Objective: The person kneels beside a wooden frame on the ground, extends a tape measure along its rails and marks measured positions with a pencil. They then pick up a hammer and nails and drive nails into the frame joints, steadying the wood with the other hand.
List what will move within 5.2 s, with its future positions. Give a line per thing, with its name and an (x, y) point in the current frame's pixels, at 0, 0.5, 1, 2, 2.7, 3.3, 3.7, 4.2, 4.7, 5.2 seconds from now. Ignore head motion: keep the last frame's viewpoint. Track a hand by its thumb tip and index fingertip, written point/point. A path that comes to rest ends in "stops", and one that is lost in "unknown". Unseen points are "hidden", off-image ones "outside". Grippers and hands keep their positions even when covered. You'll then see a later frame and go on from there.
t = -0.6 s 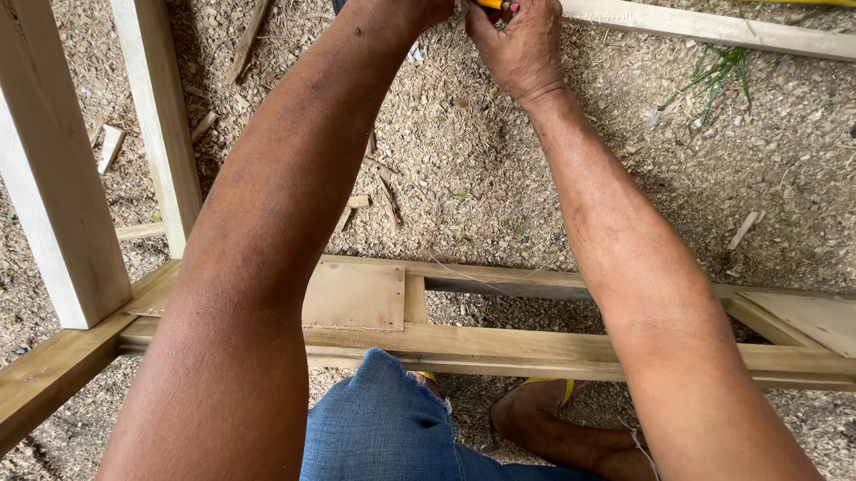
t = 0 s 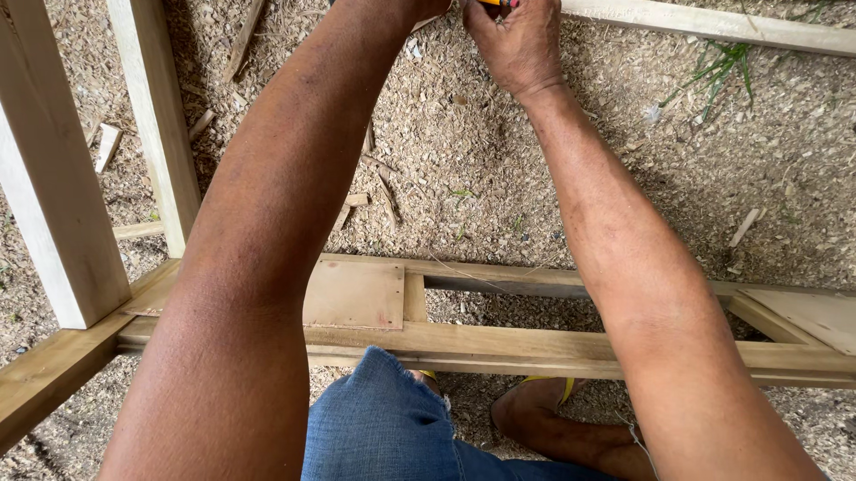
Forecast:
black and orange tape measure: hidden (388, 27) (438, 240) (532, 235) (664, 275) outside outside outside outside outside
yellow pencil: (495, 4) (579, 94) (573, 142) (580, 188) (764, 387) outside outside outside outside outside
right hand: outside (545, 91)/(567, 108) (581, 162)/(563, 160) (573, 244)/(543, 151) (596, 301)/(612, 180) outside outside outside outside outside

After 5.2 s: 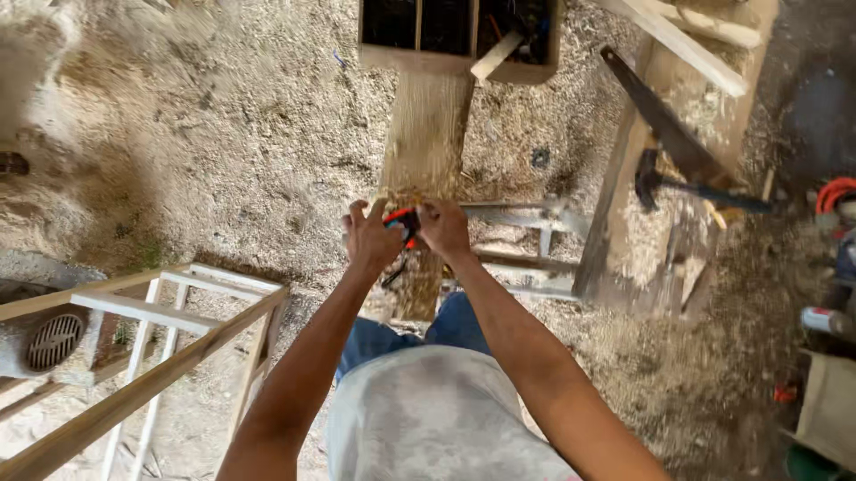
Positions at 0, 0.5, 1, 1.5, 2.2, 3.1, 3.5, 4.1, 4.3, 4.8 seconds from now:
yellow pencil: (420, 258) (420, 232) (421, 205) stops
black claw hammer: (695, 191) (695, 191) (695, 191) (695, 191) (695, 191) (695, 191) (695, 191) (695, 191) (707, 191) (648, 207)
small bunch of nails: hidden hidden hidden (512, 12) (543, 7) (503, 171) (504, 216) (542, 245) (570, 234) (550, 264)
left hand: (399, 220)/(387, 193) (457, 178)/(436, 136) (447, 170)/(457, 126) (449, 169)/(456, 127) (442, 165)/(455, 122) (500, 179)/(504, 172) (506, 218)/(502, 199) (547, 234)/(546, 226) (582, 228)/(579, 221) (551, 250)/(552, 250)
right hand: (417, 196)/(421, 188) (541, 24)/(541, 25) (519, 8)/(522, 16) (509, 4)/(517, 2) outside/(542, 1) (509, 165)/(504, 163) (509, 200)/(501, 201) (598, 207)/(601, 204) (653, 182)/(656, 170) (609, 201)/(608, 190)

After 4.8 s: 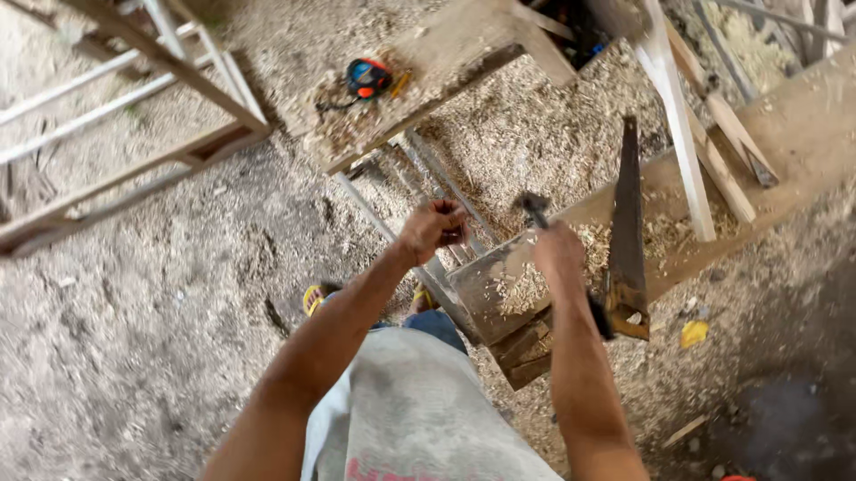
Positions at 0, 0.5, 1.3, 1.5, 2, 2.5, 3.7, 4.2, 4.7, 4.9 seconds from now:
black claw hammer: (562, 261) (284, 260) outside outside outside outside outside outside outside outside
small bunch of nails: (451, 222) (240, 270) outside outside outside hidden hidden hidden hidden hidden
left hand: (461, 210)/(462, 213) (233, 257)/(233, 259) outside outside outside outside outside outside outside outside
right hand: (538, 233)/(547, 231) (269, 245)/(277, 235) outside/(5, 385) outside outside outside outside outside outside outside

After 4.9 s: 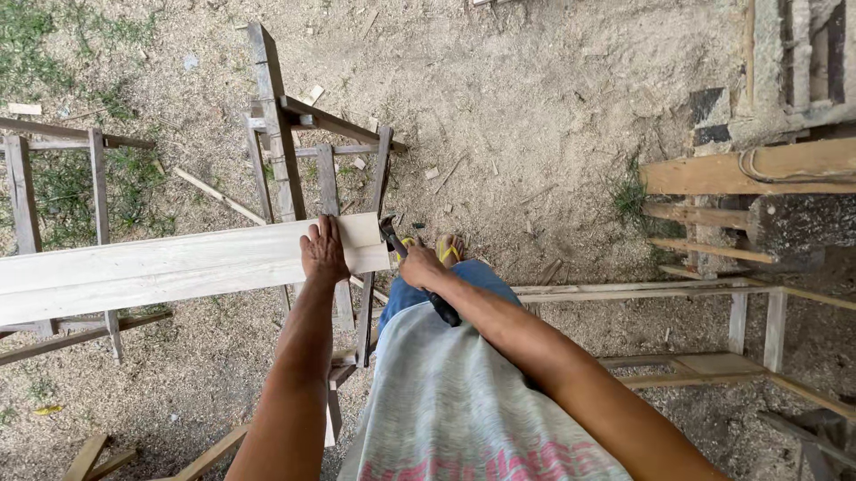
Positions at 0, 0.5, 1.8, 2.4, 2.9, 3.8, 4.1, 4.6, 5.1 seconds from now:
black claw hammer: (416, 269) (496, 187) outside outside outside outside outside outside outside
short pale wood piece: hidden hidden hidden outside outside outside outside outside (834, 32)
long pale plank: (194, 281) (240, 268) stops
long pale plank: (190, 254) (232, 274) stops
left hand: (347, 280)/(329, 207) (451, 142)/(455, 128) outside outside outside outside outside outside outside
right hand: (392, 258)/(408, 257) (475, 169)/(481, 186) outside outside outside outside outside outside outside

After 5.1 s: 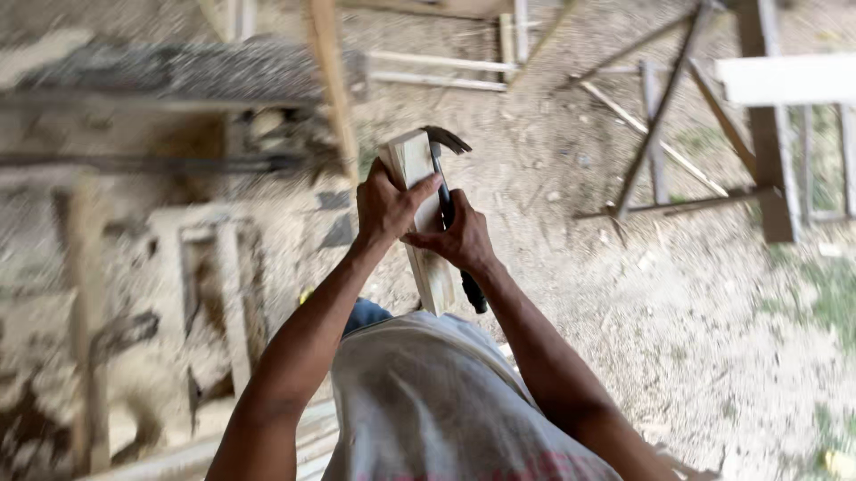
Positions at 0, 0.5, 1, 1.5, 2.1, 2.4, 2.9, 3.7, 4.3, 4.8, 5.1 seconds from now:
black claw hammer: (453, 220) (587, 197) (569, 101) (502, 25) outside outside outside outside outside outside outside
short pale wood piece: (417, 224) (553, 189) (538, 105) (477, 42) outside outside outside outside stops
short pale wood piece: (429, 216) (555, 195) (539, 120) (484, 65) outside outside outside (433, 10) (431, 24) (429, 49) (432, 35)
left hand: (436, 179)/(410, 162) (602, 154)/(566, 139) (570, 57)/(532, 64) (467, 9)/(471, 44) outside outside outside outside outside outside/(432, 13) outside
right hand: (407, 239)/(445, 209) (549, 193)/(584, 190) (535, 106)/(563, 96) (478, 36)/(497, 26) outside outside outside outside outside outside outside

